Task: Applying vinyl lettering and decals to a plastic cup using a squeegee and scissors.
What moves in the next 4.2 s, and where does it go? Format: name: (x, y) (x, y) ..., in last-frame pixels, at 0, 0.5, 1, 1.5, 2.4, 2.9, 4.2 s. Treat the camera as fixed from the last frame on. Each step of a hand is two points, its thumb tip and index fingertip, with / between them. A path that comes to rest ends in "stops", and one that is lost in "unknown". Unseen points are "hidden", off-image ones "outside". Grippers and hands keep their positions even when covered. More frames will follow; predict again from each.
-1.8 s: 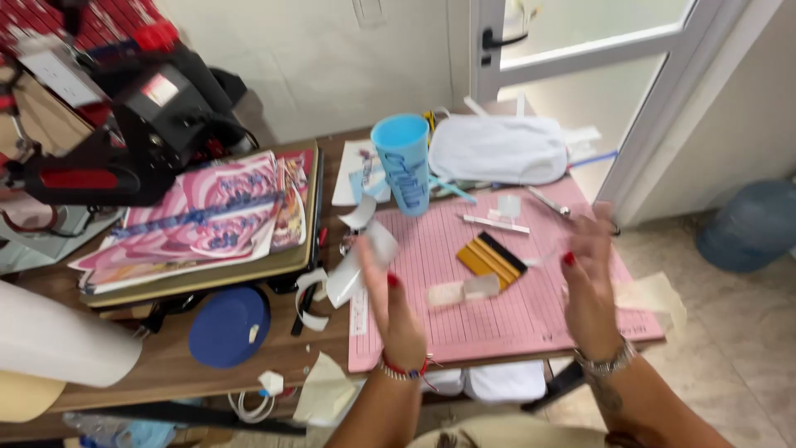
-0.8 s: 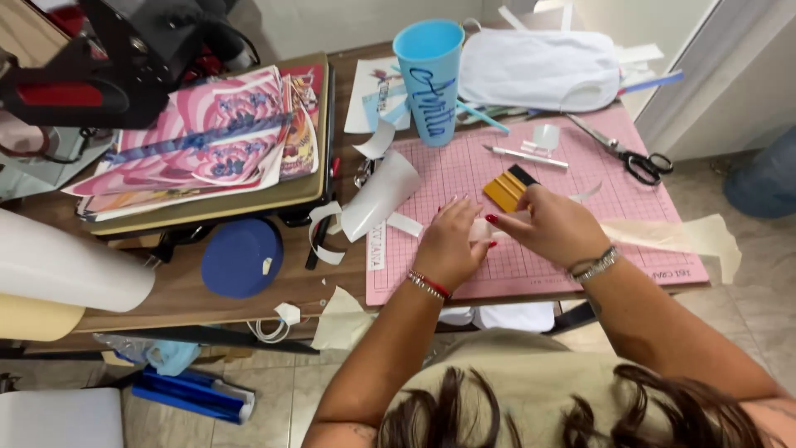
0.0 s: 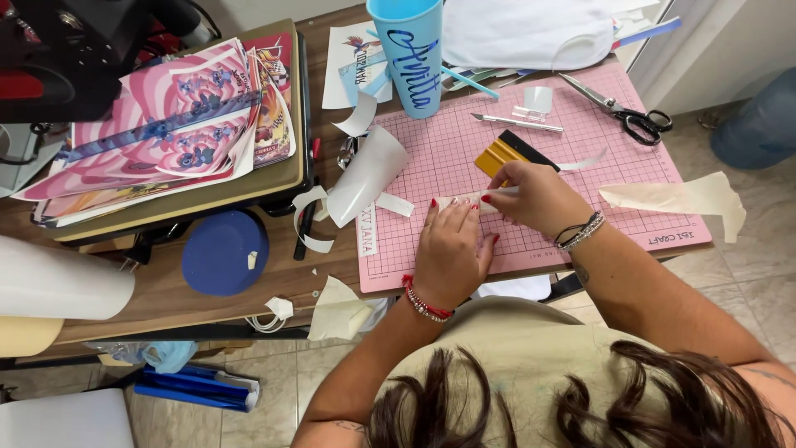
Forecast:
white backing paper strip: (502, 192) (503, 192) (508, 190) (512, 194) (517, 195) (518, 195) (532, 194)
left hand: (497, 238)/(475, 209) (496, 239)/(485, 208) (495, 240)/(487, 212) (495, 241)/(484, 213) (495, 242)/(485, 214) (493, 241)/(487, 208) (492, 240)/(491, 213)
right hand: (488, 199)/(493, 192) (500, 199)/(491, 190) (495, 200)/(501, 188) (507, 202)/(512, 188) (517, 201)/(521, 188) (514, 203)/(521, 190) (529, 198)/(536, 186)

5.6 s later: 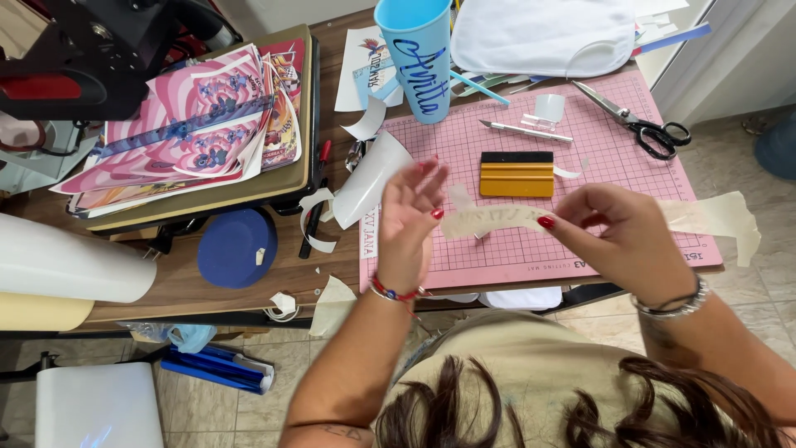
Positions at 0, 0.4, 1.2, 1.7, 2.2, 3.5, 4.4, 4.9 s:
transfer tape strip with vinyl lettering: (495, 220) (549, 220) (555, 185) (547, 178) (557, 161) (520, 239) (532, 242) (533, 243)
white backing paper strip: (461, 202) (461, 202) (461, 202) (461, 202) (461, 202) (461, 202) (461, 202) (482, 212)
left hand: (435, 216)/(420, 166) (446, 67)/outside (428, 59)/outside (442, 103)/(483, 75) (395, 157)/(416, 149) (525, 310)/(514, 280) (554, 330)/(518, 281) (547, 320)/(506, 270)
right hand: (545, 223)/(556, 224) (587, 209)/(611, 225) (588, 200)/(600, 213) (596, 200)/(607, 205) (601, 195)/(618, 194) (548, 245)/(542, 208) (551, 246)/(542, 215) (552, 248)/(541, 215)

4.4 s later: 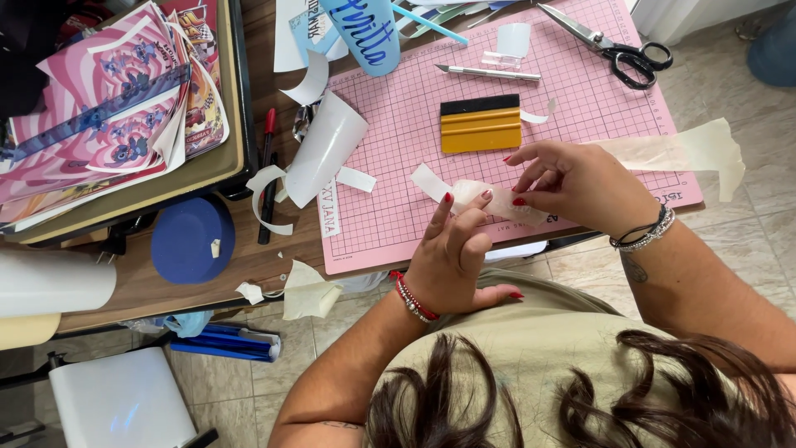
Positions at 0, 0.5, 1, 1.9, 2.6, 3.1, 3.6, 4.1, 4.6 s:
transfer tape strip with vinyl lettering: (500, 202) (500, 202) (521, 202) (497, 205) (498, 207) (501, 204) stops
white backing paper strip: (432, 183) (436, 179) (456, 185) (391, 179) stops
left hand: (526, 294)/(485, 247) (517, 285)/(470, 239) (511, 279)/(466, 234) (404, 222)/(401, 211) (467, 241)/(461, 237) (468, 242)/(465, 233) (469, 244)/(467, 234) (470, 247)/(468, 235) (476, 250)/(474, 232)
right hand: (521, 203)/(509, 169) (522, 204)/(509, 169) (551, 198)/(528, 160) (516, 198)/(513, 175) (494, 212)/(489, 172) (496, 214)/(491, 172) (495, 213)/(488, 175) (494, 213)/(488, 178) (493, 215)/(495, 209)

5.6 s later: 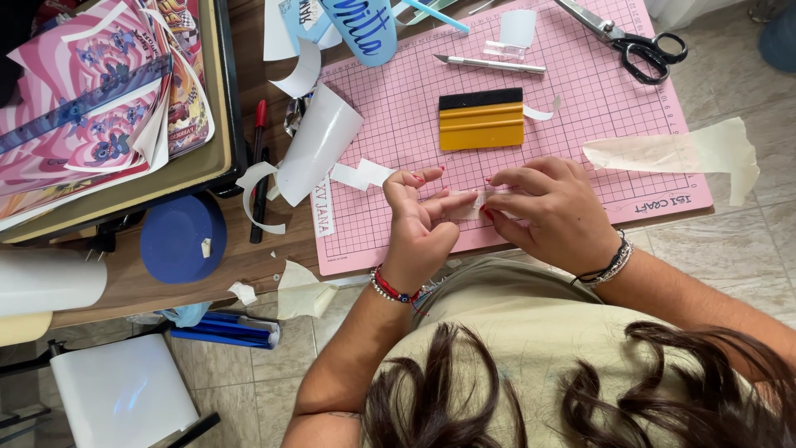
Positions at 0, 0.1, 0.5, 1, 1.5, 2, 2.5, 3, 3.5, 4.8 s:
transfer tape strip with vinyl lettering: (485, 204) (485, 204) (490, 199) (491, 196) (482, 195) (482, 194) (471, 195) stops
silver craft knife: (490, 63) (490, 63) (490, 63) (490, 63) (492, 63) (539, 161) (528, 202) (531, 202) (527, 200) (534, 176)
left hand: (443, 234)/(423, 189) (441, 232)/(419, 189) (466, 231)/(473, 217) (468, 236)/(464, 213) (466, 238)/(455, 214) (471, 240)/(455, 215) (469, 237)/(456, 215) (468, 236)/(453, 215) (468, 237)/(454, 210) (470, 237)/(457, 194)
right hand: (491, 210)/(489, 205) (491, 209)/(489, 205) (495, 212)/(494, 209) (535, 106)/(532, 97) (533, 50)/(542, 60) (550, 166)/(564, 157) (502, 199)/(510, 199) (501, 200)/(519, 201) (498, 200)/(515, 199) (507, 181)/(510, 180)

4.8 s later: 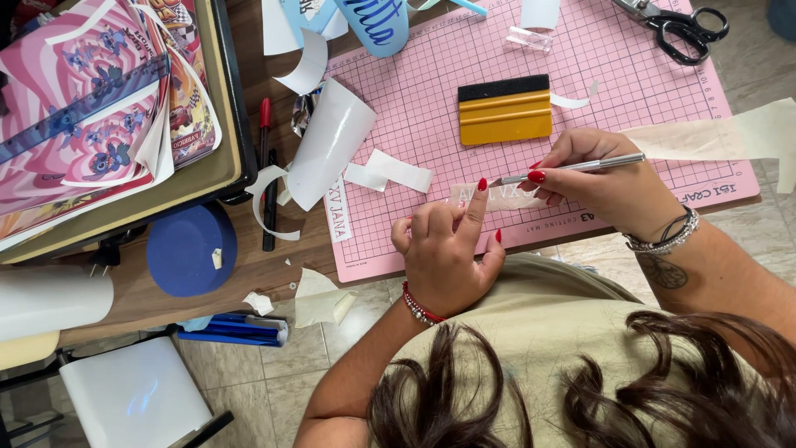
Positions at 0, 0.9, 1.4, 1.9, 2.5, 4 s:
left hand: (496, 237)/(482, 192) (516, 244)/(486, 195) (517, 242)/(483, 196) (517, 242)/(484, 194) (515, 244)/(484, 190) (496, 233)/(482, 220)
right hand: (535, 177)/(538, 176) (532, 180)/(544, 179) (533, 189)/(547, 188) (528, 193)/(544, 193) (528, 194)/(542, 194) (525, 190)/(537, 186)

